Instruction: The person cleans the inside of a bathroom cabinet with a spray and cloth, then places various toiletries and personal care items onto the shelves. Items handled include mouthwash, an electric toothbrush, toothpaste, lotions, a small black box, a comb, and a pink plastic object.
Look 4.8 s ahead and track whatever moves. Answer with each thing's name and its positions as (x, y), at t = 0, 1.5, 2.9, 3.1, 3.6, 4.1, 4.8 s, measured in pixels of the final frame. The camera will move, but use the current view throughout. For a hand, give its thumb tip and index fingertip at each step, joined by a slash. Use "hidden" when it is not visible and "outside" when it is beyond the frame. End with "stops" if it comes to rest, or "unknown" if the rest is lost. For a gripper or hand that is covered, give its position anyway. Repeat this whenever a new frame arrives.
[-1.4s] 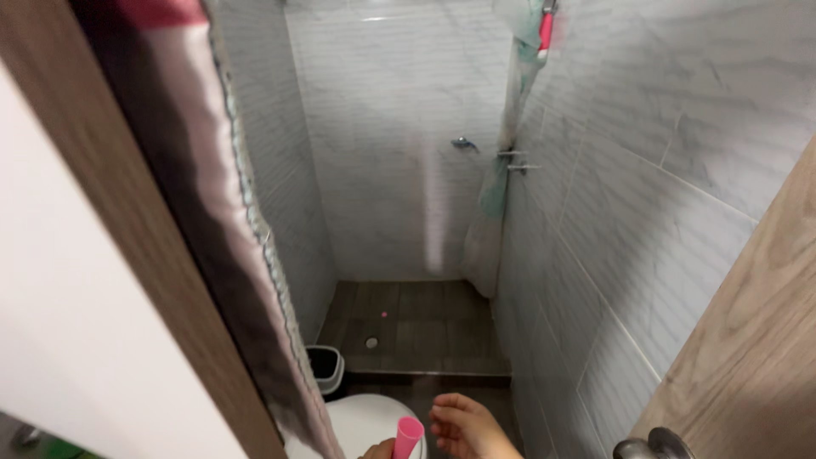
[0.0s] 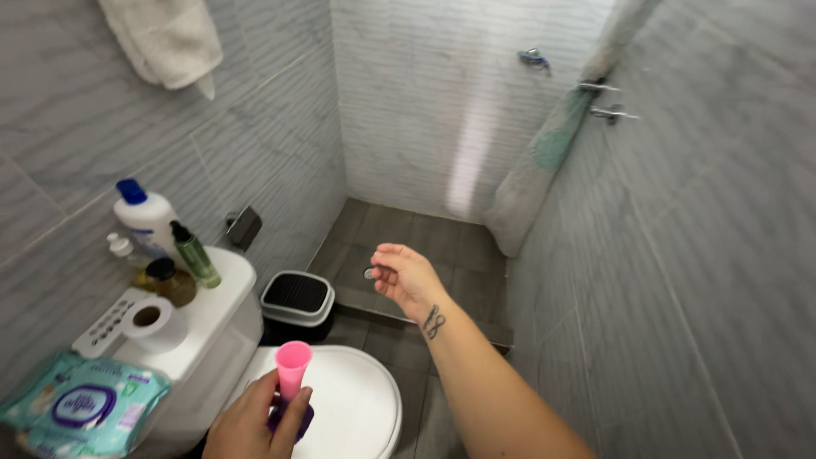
pink and purple plastic scoop-shaped tool: (291, 386) (398, 202) (403, 208) (402, 203) (402, 199) (405, 195) (399, 176)
small round pink cap: (420, 257) (420, 257) (420, 257) (434, 252) (418, 240) (415, 213) (401, 199)
left hand: (310, 395)/(290, 370) (404, 202)/(395, 198) (406, 208)/(398, 207) (405, 203)/(398, 201) (404, 200)/(398, 198) (407, 197)/(401, 192) (403, 187)/(391, 180)
right hand: (381, 254)/(381, 249) (454, 164)/(455, 164) (427, 234)/(429, 232) (431, 231)/(431, 229) (416, 212)/(416, 215) (409, 176)/(408, 179) (399, 157)/(396, 165)

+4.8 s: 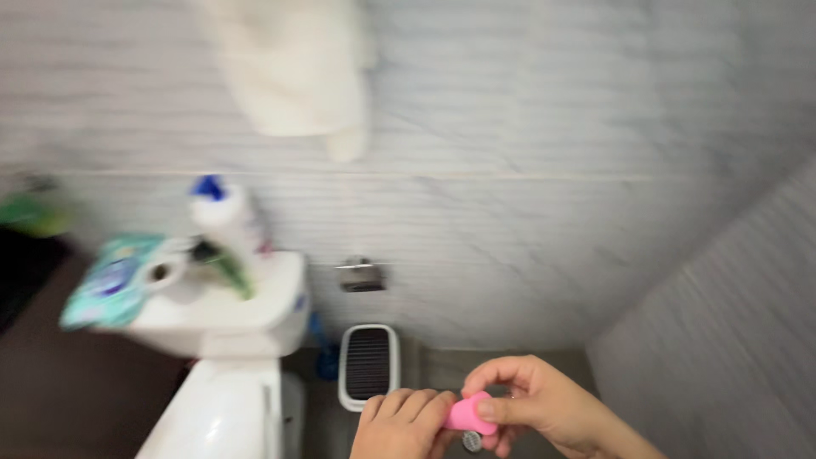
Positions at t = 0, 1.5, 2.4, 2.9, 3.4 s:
pink and purple plastic scoop-shaped tool: (454, 416) hidden hidden outside outside
small round pink cap: (485, 413) outside outside outside outside
right hand: (478, 404)/(470, 400) outside outside outside outside

